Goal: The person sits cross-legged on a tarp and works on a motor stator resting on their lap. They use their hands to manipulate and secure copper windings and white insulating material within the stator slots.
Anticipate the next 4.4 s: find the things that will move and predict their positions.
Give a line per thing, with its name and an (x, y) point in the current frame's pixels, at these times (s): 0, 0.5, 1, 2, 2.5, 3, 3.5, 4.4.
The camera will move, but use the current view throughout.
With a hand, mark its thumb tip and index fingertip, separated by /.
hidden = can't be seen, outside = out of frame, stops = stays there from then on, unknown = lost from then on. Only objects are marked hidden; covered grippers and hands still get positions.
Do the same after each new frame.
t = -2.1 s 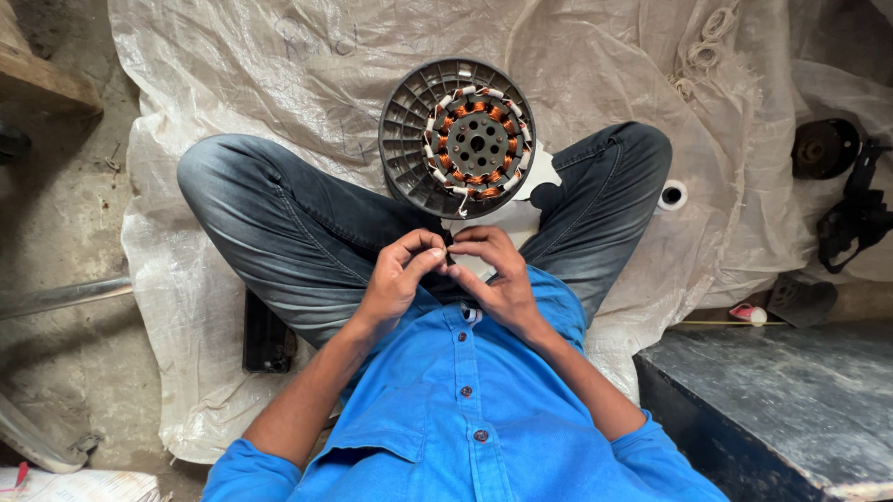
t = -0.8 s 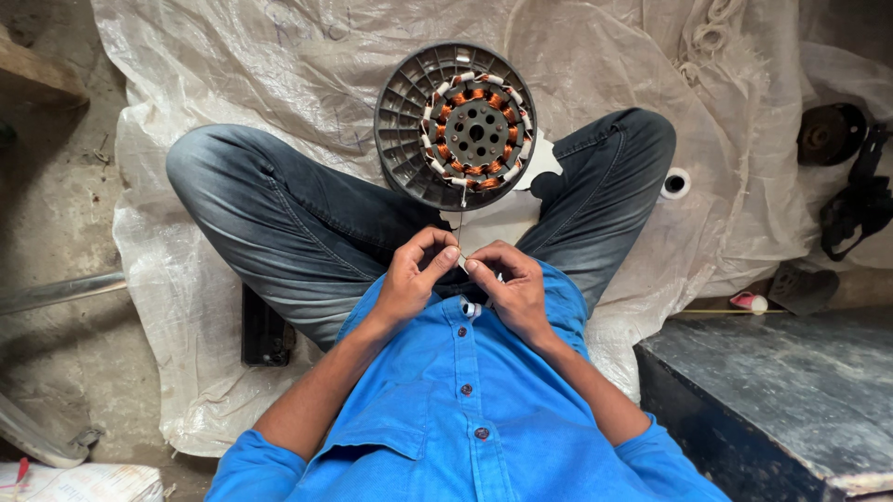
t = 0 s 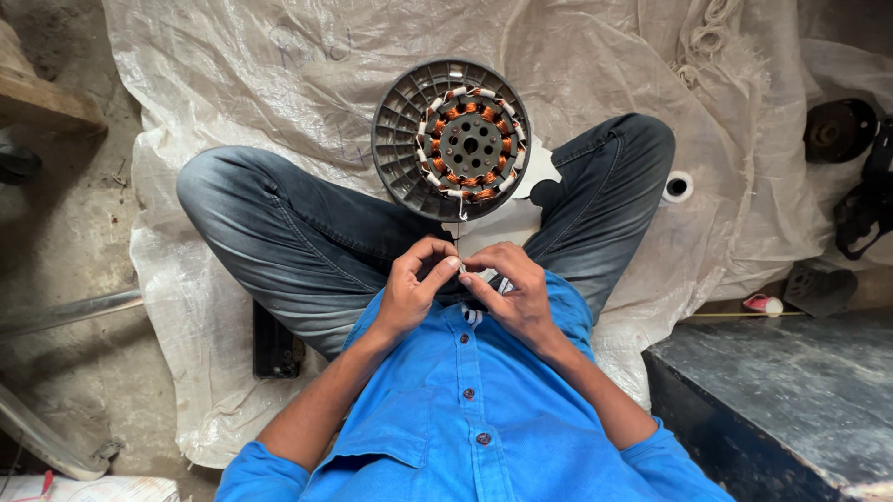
thin copper wire: (460, 261) (468, 263) (468, 258) (460, 224) (473, 260) (512, 283) (524, 269) (513, 302)
left hand: (454, 262)/(455, 263) (460, 261)/(459, 263) (425, 245)/(434, 245) (404, 224)/(410, 222) (408, 249)/(419, 250) (482, 283)/(486, 261) (500, 278)/(506, 269) (499, 351)/(509, 345)
right hand: (465, 280)/(470, 264) (479, 262)/(480, 265) (518, 251)/(503, 250) (523, 230)/(516, 211) (538, 278)/(530, 273) (530, 298)/(530, 293) (540, 273)/(544, 273) (528, 298)/(521, 297)

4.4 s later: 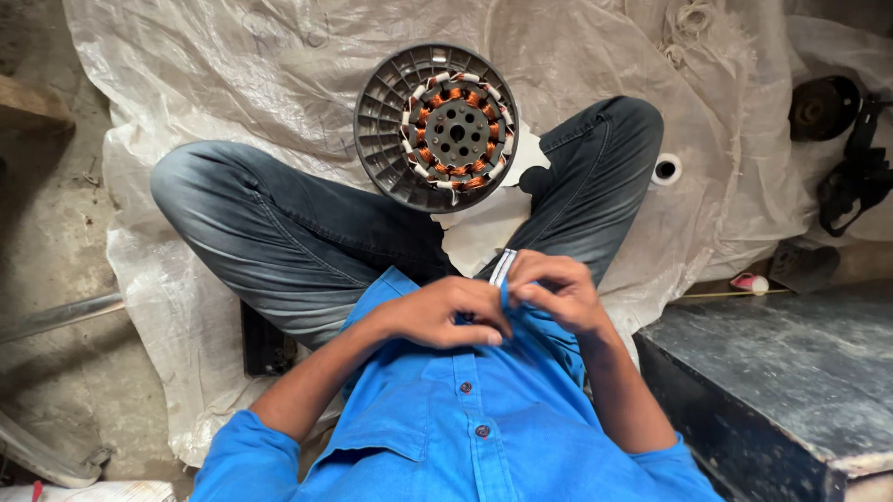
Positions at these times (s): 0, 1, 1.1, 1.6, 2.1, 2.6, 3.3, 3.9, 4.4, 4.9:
thin copper wire: (508, 296) (478, 258) (475, 254) (464, 230) (464, 234) (476, 247) (473, 256) (468, 266) (477, 253) (478, 250)
left hand: (495, 345)/(504, 339) (462, 235)/(468, 240) (438, 221)/(449, 230) (339, 200)/(349, 204) (330, 205)/(339, 205) (473, 249)/(467, 242) (471, 259)/(469, 255) (467, 270)/(466, 268) (463, 258)/(461, 248) (467, 255)/(463, 249)
right hand: (523, 291)/(516, 291) (495, 277)/(494, 276) (504, 274)/(500, 274) (550, 246)/(549, 246) (565, 236)/(566, 233) (479, 254)/(485, 244) (478, 264)/(483, 251) (475, 275)/(478, 259) (491, 259)/(494, 248) (489, 254)/(493, 239)

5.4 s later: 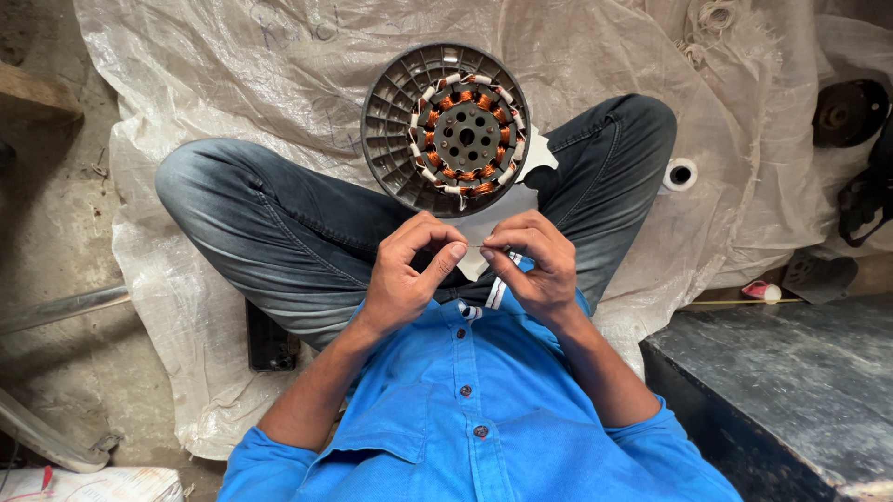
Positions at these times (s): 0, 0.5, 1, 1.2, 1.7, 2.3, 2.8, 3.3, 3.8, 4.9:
thin copper wire: (473, 247) (475, 249) (474, 249) (473, 249) (468, 243) (463, 231) (459, 239) (454, 251) (487, 261) (521, 237)
left hand: (464, 249)/(462, 246) (465, 255)/(461, 250) (463, 252)/(461, 248) (461, 251)/(459, 242) (436, 246)/(435, 228) (404, 226)/(404, 223) (389, 222)/(399, 219) (428, 252)/(425, 248) (459, 275)/(463, 269) (463, 259)/(464, 260)
right hand: (484, 250)/(490, 241) (486, 253)/(491, 238) (484, 255)/(487, 246) (486, 256)/(492, 247) (498, 253)/(505, 244) (518, 245)/(528, 232) (529, 247)/(535, 231) (485, 298)/(475, 252) (532, 246)/(523, 231) (590, 213)/(584, 210)

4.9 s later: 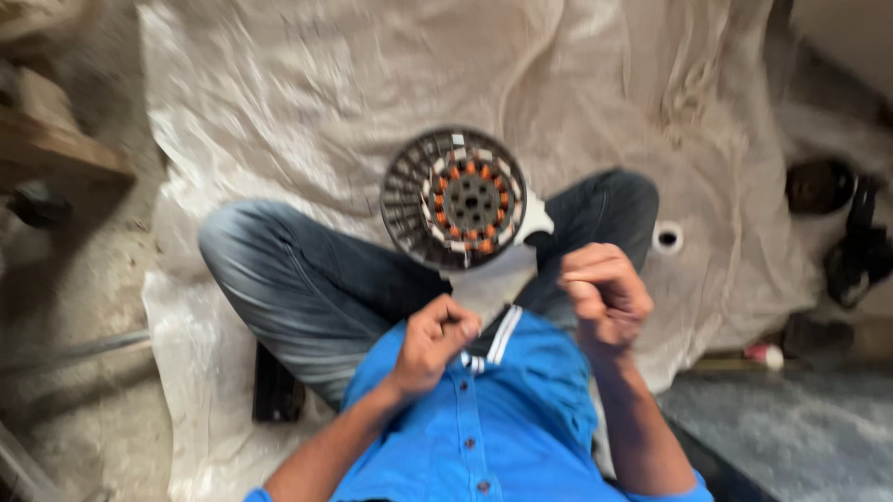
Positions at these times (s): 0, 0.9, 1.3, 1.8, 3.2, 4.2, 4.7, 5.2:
thin copper wire: (519, 307) (418, 315) (424, 308) (442, 301) (467, 290) (477, 289) (473, 293) (474, 297)
left hand: (468, 328)/(469, 329) (390, 286)/(394, 281) (393, 284)/(397, 280) (402, 281)/(406, 277) (457, 296)/(459, 287) (466, 299)/(467, 293) (463, 299)/(465, 289) (466, 303)/(464, 296)
right hand: (576, 284)/(571, 282) (431, 346)/(425, 331) (445, 322)/(444, 313) (483, 300)/(485, 294) (473, 302)/(478, 294) (485, 296)/(490, 287) (481, 302)/(480, 292) (480, 301)/(485, 285)

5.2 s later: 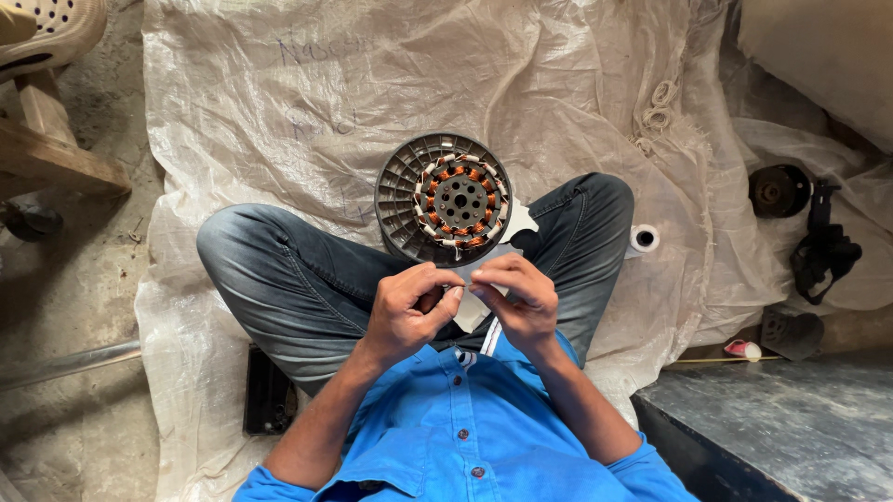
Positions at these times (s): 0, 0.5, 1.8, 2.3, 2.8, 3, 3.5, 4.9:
thin copper wire: (466, 286) (466, 286) (460, 291) (460, 294) (457, 293) (458, 291) (462, 308) (455, 303)
left hand: (458, 291)/(457, 284) (458, 290)/(456, 286) (453, 299)/(454, 294) (450, 299)/(450, 296) (453, 301)/(451, 296) (453, 296)/(450, 289) (446, 318)/(453, 305) (446, 315)/(448, 304)
right hand: (471, 291)/(476, 274) (470, 293)/(480, 276) (463, 292)/(464, 285) (461, 295)/(468, 290) (462, 295)/(460, 284) (464, 291)/(465, 284) (466, 320)/(467, 307) (463, 315)/(461, 303)

